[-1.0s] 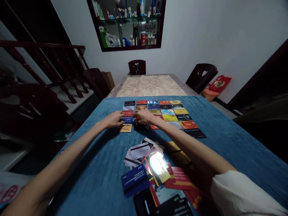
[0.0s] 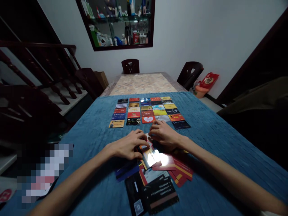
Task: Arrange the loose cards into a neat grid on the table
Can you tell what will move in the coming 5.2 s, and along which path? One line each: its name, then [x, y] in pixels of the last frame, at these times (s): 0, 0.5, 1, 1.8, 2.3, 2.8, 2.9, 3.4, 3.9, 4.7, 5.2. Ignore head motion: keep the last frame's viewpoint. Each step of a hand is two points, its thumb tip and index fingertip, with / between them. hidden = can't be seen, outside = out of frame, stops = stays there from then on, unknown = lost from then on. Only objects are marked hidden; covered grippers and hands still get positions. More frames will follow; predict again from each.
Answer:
yellow plastic card: [150, 152] [149, 142] [147, 141] [146, 134] [147, 132] [146, 131] [146, 131] [146, 130] [146, 126] [152, 124] [160, 117]
left hand: [141, 156]/[149, 151] [146, 145]/[148, 141] [145, 147]/[146, 142] [139, 135]/[143, 137] [140, 133]/[143, 134] [140, 133]/[144, 131] [140, 133]/[144, 130] [140, 133]/[145, 127] [139, 129]/[143, 123] [146, 130]/[150, 119] [154, 123]/[158, 116]
right hand: [150, 138]/[149, 137] [150, 146]/[150, 140] [152, 149]/[151, 142] [154, 133]/[152, 135] [158, 132]/[152, 131] [156, 131]/[151, 128] [156, 131]/[150, 127] [155, 130]/[149, 127] [154, 131]/[150, 121] [162, 129]/[156, 119] [168, 123]/[163, 115]

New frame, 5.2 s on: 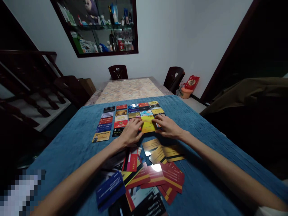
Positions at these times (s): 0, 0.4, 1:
left hand: [142, 132]/[145, 125] [142, 123]/[143, 121] [143, 122]/[144, 121]
right hand: [156, 131]/[151, 122] [155, 122]/[151, 118] [154, 119]/[151, 118]

